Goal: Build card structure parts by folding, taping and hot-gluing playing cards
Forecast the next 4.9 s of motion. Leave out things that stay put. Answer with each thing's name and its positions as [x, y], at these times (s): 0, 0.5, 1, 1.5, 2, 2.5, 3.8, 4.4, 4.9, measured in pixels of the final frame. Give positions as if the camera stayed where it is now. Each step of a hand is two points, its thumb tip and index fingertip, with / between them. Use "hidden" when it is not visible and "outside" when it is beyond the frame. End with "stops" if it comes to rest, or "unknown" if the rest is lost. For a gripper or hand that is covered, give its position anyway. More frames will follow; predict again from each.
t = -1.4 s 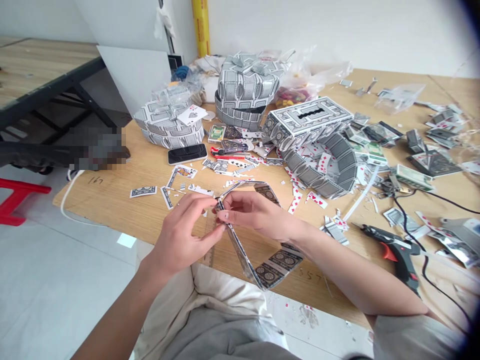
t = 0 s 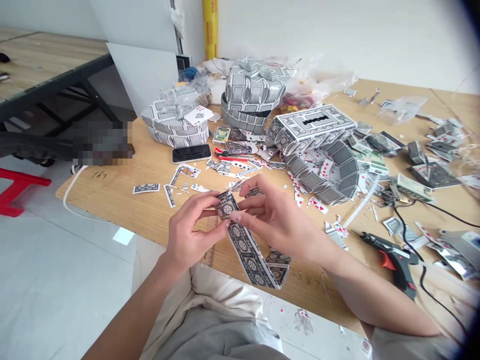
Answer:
ring-shaped band of playing cards: [253, 240] [262, 240] [259, 240] [260, 237] [260, 237] [260, 237] [262, 235] [264, 235] [265, 232]
left hand: [226, 220]/[224, 203] [238, 232]/[237, 204] [235, 223]/[246, 205] [237, 227]/[238, 201] [237, 221]/[237, 205] [235, 220]/[237, 205] [237, 215]/[247, 202] [240, 216]/[251, 203] [240, 209]/[251, 195]
right hand: [229, 218]/[233, 199] [254, 233]/[241, 212] [251, 233]/[235, 203] [256, 232]/[248, 213] [257, 228]/[247, 211] [254, 228]/[245, 209] [254, 225]/[246, 205] [256, 225]/[248, 209] [259, 217]/[248, 201]

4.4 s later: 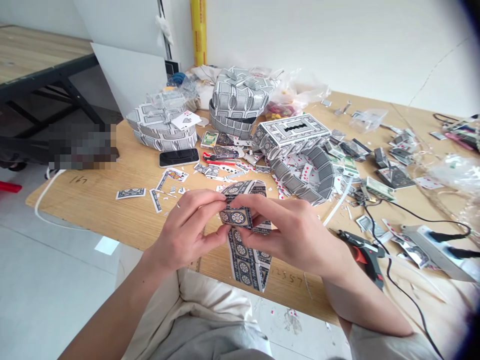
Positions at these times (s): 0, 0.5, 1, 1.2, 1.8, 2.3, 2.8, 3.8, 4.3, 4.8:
ring-shaped band of playing cards: [246, 236] [248, 233] [279, 210] [324, 183] [389, 175] [376, 169] [243, 207] [232, 211] stops
black and red hot glue gun: [364, 251] [364, 251] [364, 251] [364, 251] [360, 250] [248, 256] [145, 234] [167, 224] stops
left hand: [225, 219]/[233, 206] [225, 212]/[234, 198] [248, 283]/[266, 291] [327, 313]/[341, 312] [368, 273]/[366, 271] [249, 268]/[234, 249] [163, 240]/[169, 234] [185, 234]/[184, 240] [181, 234]/[174, 249] [179, 234]/[162, 258]
right hand: [239, 227]/[231, 211] [242, 219]/[231, 204] [280, 187]/[269, 165] [337, 151]/[332, 121] [410, 139]/[408, 106] [393, 140]/[391, 109] [253, 210]/[244, 197] [240, 221]/[227, 206] [238, 221]/[225, 209] [238, 219]/[224, 210]

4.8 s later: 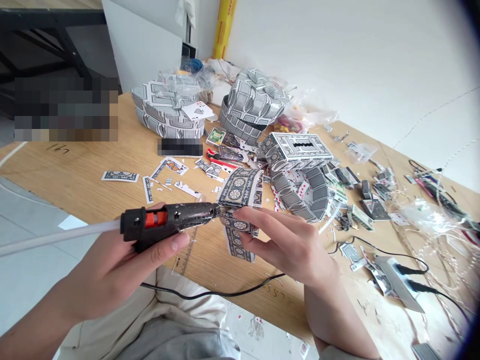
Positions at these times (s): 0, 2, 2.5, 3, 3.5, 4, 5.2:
ring-shaped band of playing cards: [239, 216] [238, 214] [240, 214] [270, 261] [259, 255] [256, 252] [251, 249]
black and red hot glue gun: [165, 222] [161, 225] [149, 228] [189, 247] [232, 266] [230, 262] [225, 259]
left hand: [180, 236]/[155, 262] [183, 237]/[178, 239] [171, 236]/[164, 237] unknown
right hand: [244, 229]/[233, 218] [246, 226]/[232, 219] [248, 226]/[238, 215] [266, 225]/[269, 194] [254, 224]/[253, 196] [251, 224]/[251, 196] [249, 223]/[250, 196]

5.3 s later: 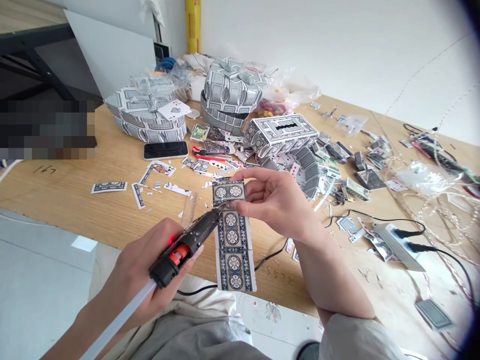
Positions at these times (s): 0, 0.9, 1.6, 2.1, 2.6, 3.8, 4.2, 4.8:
ring-shaped band of playing cards: [233, 234] [233, 230] [234, 231] [235, 231] [232, 236] [231, 234] [228, 224] [225, 220]
black and red hot glue gun: [185, 246] [180, 248] [178, 250] [173, 252] [187, 250] [139, 239] [140, 241] [113, 235]
left hand: [187, 246]/[186, 250] [183, 248]/[185, 246] [183, 250]/[184, 249] [177, 249]/[182, 246] [184, 248]/[190, 246] [168, 242]/[168, 237] [167, 251]/[169, 234] [141, 240]/[142, 235]
right hand: [227, 210]/[228, 184] [227, 211]/[230, 184] [227, 210]/[230, 185] [228, 210]/[231, 183] [224, 215]/[225, 188] [236, 226]/[224, 203] [238, 224]/[222, 208] [232, 217]/[214, 195]

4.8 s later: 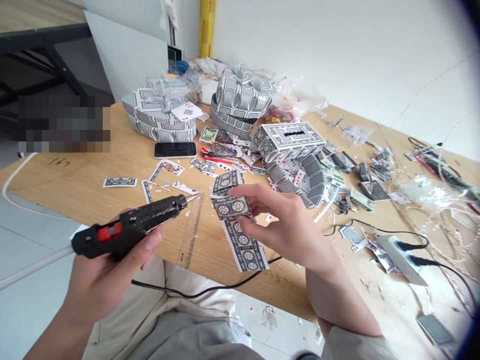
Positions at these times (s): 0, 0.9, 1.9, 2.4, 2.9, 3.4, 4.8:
ring-shaped band of playing cards: [237, 220] [224, 212] [227, 217] stops
black and red hot glue gun: [131, 228] [133, 225] [152, 220] [153, 220] [155, 225] stops
left hand: [157, 235]/[156, 230] [149, 232]/[157, 236] [166, 229]/[164, 242] [165, 229]/[161, 245] [167, 236]/[161, 250] [168, 232]/[169, 234] [167, 236]/[165, 240]
right hand: [243, 218]/[228, 195] [229, 212]/[218, 194] stops

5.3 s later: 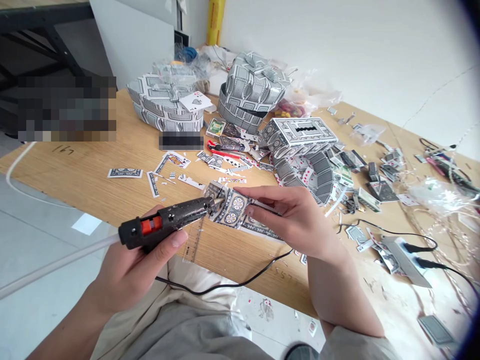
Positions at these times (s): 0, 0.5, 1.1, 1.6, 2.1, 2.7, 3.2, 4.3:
ring-shaped band of playing cards: [240, 211] [239, 211] [240, 212] [241, 209] [251, 222] [246, 220] stops
black and red hot glue gun: hidden hidden [164, 222] [147, 231] [170, 230] [197, 228] [193, 229] [188, 231]
right hand: [244, 210]/[230, 191] [244, 211]/[230, 193] [244, 211]/[230, 194] [246, 208]/[233, 189] [258, 196]/[252, 178] [252, 199]/[244, 185] [249, 200]/[233, 187] [249, 201]/[231, 187]

